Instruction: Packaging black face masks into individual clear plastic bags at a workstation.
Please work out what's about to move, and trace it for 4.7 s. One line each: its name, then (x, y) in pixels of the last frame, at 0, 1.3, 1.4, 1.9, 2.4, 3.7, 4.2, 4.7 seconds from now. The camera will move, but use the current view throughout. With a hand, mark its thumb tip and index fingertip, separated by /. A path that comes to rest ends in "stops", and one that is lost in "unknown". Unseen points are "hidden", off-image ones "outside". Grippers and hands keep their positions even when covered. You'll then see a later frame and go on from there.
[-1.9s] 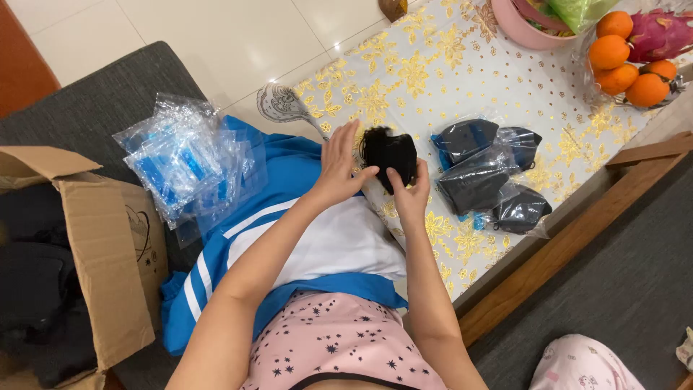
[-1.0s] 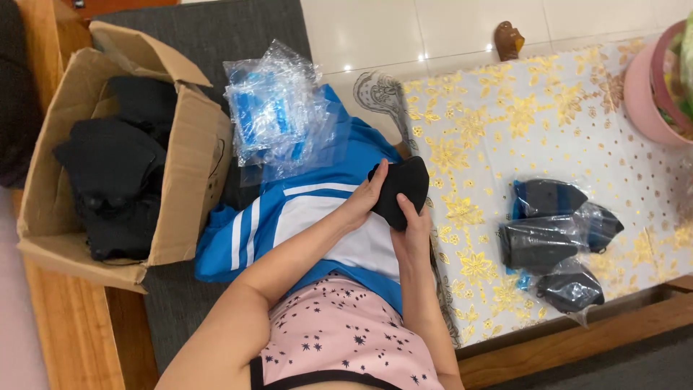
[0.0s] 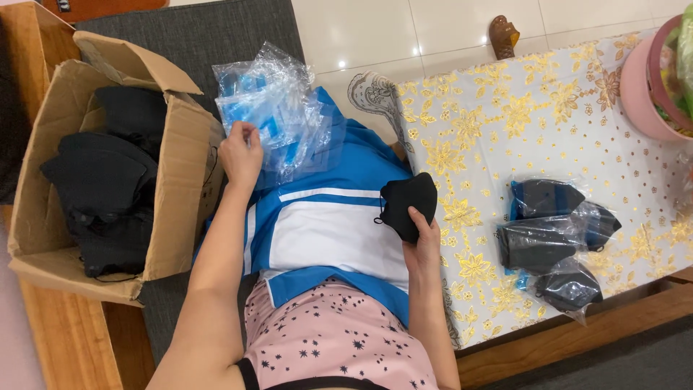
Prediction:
stack of black face masks: (409, 204) (485, 197) (483, 197) (478, 201) (490, 205) (471, 193) (477, 212) (433, 189)
clear plastic bag with blue strip: (256, 117) (438, 151) (439, 151) (458, 142) (470, 163) (465, 180) (471, 203) (435, 190)
left hand: (255, 132)/(252, 130) (445, 181)/(447, 178) (442, 184)/(446, 179) (451, 173)/(454, 173) (464, 199)/(465, 198) (457, 225)/(454, 204) (408, 178)/(424, 153) (421, 183)/(421, 173)
right hand: (407, 204)/(413, 204) (474, 199)/(491, 198) (472, 198)/(488, 198) (467, 200)/(480, 197) (475, 198)/(482, 193) (472, 199)/(475, 201) (494, 215)/(494, 209) (448, 217)/(525, 210)

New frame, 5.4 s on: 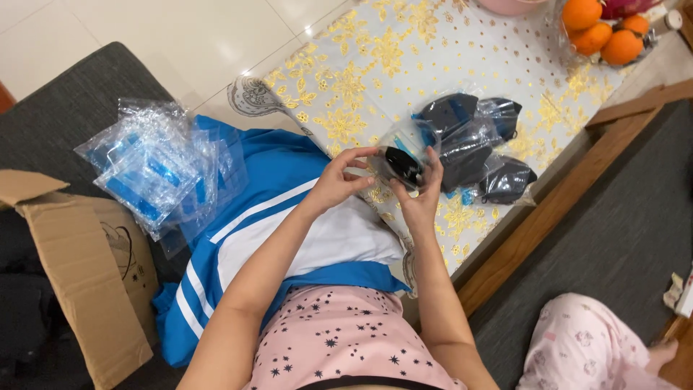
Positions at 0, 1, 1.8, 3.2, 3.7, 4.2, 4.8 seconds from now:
stack of black face masks: (403, 165) (486, 195) (479, 170) (493, 168) stops
clear plastic bag with blue strip: (402, 158) (489, 192) (481, 169) (493, 167) stops
thick stack of black face masks: (24, 312) (24, 312) (24, 312) outside outside (330, 152) (364, 140)
left hand: (376, 181)/(376, 148) (318, 211)/(320, 194) (242, 228)/(238, 209) outside outside (334, 161)/(320, 135) (354, 156)/(370, 116)
right hand: (395, 180)/(435, 147) (463, 197)/(531, 204) (445, 177)/(493, 161) (380, 183)/(383, 165) (383, 181)/(386, 164) (327, 172)/(368, 121) (366, 152)/(380, 136)

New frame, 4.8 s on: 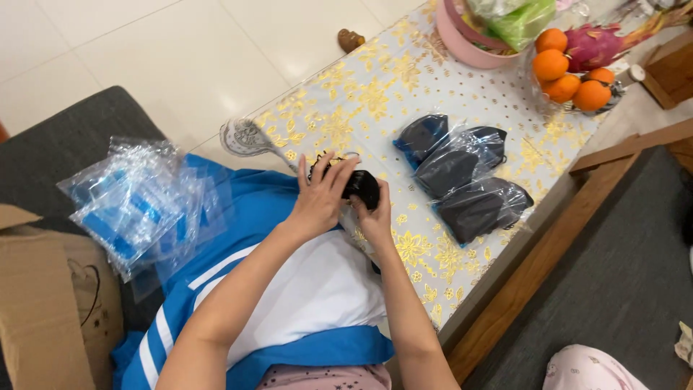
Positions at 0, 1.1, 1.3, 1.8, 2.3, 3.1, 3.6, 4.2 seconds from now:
thick stack of black face masks: (351, 184) (352, 186) (308, 208) (286, 226) (283, 231) (272, 225) (274, 225) (280, 226)
left hand: (341, 199)/(355, 160) (334, 238)/(312, 199) (330, 243)/(324, 229) (303, 241)/(297, 220) (305, 242)/(299, 226) (293, 233)/(282, 222) (295, 235)/(282, 227) (304, 242)/(292, 231)
right hand: (353, 196)/(367, 180) (357, 206)/(370, 197) (323, 223)/(336, 206) (308, 238)/(322, 211) (311, 245)/(323, 220) (349, 199)/(352, 199) (356, 204)/(373, 190) (306, 240)/(314, 213)

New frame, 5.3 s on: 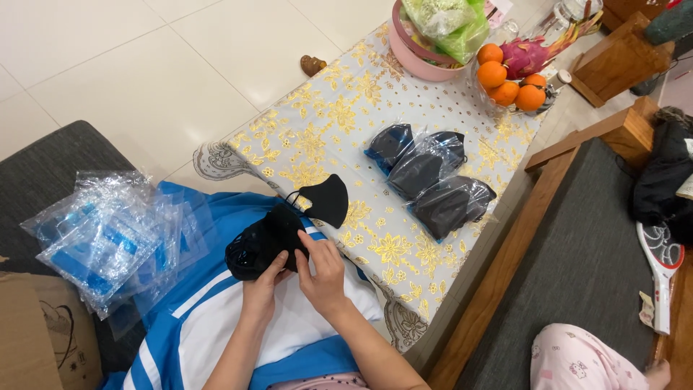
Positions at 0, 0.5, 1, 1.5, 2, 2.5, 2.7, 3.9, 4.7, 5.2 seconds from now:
black face mask: hidden hidden (284, 236) (288, 232) (276, 231) (322, 197) stops
left hand: (286, 253)/(277, 239) (288, 253)/(276, 236) (292, 257)/(281, 239) (296, 250)/(282, 241) (286, 250)/(275, 241) (277, 250)/(263, 244) (278, 249)/(263, 243) (289, 256)/(279, 239) (285, 257)/(278, 243) (294, 257)/(278, 246)
right hand: (298, 250)/(300, 233) (304, 246)/(301, 230) (305, 240)/(303, 236) (294, 244)/(302, 233) (295, 254)/(287, 249) (337, 214)/(338, 214) (341, 213)/(342, 214) (295, 252)/(305, 224) (296, 250)/(291, 240) (300, 247)/(300, 241)

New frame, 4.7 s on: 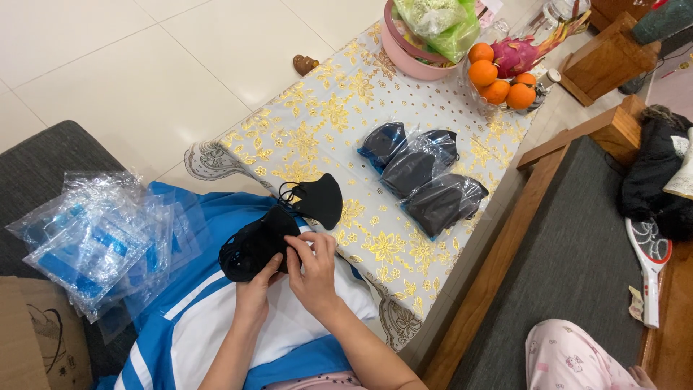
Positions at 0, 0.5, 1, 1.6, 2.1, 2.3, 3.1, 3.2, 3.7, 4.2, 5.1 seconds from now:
black face mask: (277, 227) (280, 226) (300, 224) (321, 195) (318, 201) (318, 201) (320, 199) (320, 199) (320, 199) (320, 199) hidden
black face mask: hidden hidden hidden hidden hidden hidden hidden hidden hidden (274, 230) (318, 202)
left hand: (281, 255)/(273, 241) (289, 254)/(273, 244) (285, 251)/(271, 239) (284, 251)/(267, 241) (282, 251)/(263, 242) (283, 251)/(265, 242) (292, 254)/(281, 246) (292, 254)/(281, 246) (288, 248)/(276, 241) (286, 247)/(273, 239) (275, 251)/(257, 245)
right hand: (291, 247)/(286, 237) (295, 244)/(295, 238) (318, 220)/(320, 215) (336, 203)/(340, 200) (337, 210)/(341, 203) (335, 212)/(344, 200) (288, 252)/(302, 219) (288, 251)/(302, 220) (293, 250)/(303, 218) (288, 253)/(286, 246) (332, 214)/(333, 211)

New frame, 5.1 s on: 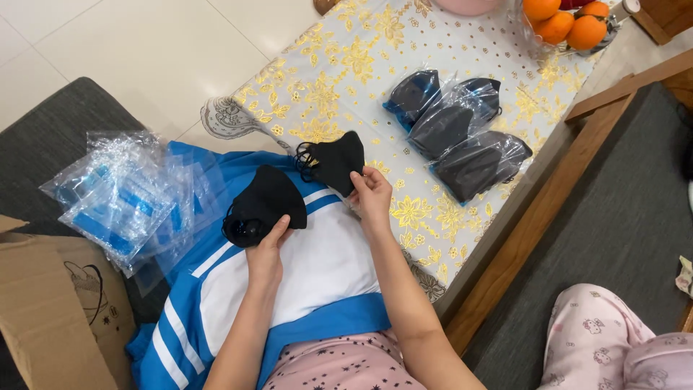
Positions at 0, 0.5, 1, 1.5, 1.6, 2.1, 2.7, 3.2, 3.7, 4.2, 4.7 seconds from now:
black face mask: hidden hidden hidden hidden hidden hidden (290, 195) (290, 212) (342, 161) stops
left hand: (293, 214)/(275, 207) (296, 217)/(278, 207) (297, 217)/(283, 208) (306, 215)/(290, 206) (305, 215)/(290, 206) (303, 214)/(290, 205) (301, 215)/(291, 209) (307, 217)/(292, 208) (293, 216)/(277, 210) (293, 215)/(277, 209) (298, 217)/(281, 207)
right hand: (353, 175)/(355, 172) (356, 172)/(362, 165) (354, 172)/(364, 162) (311, 214)/(319, 190) (310, 215)/(316, 190) (315, 211)/(317, 184) (304, 221)/(299, 208) (312, 210)/(307, 205) (358, 172)/(360, 168) stops

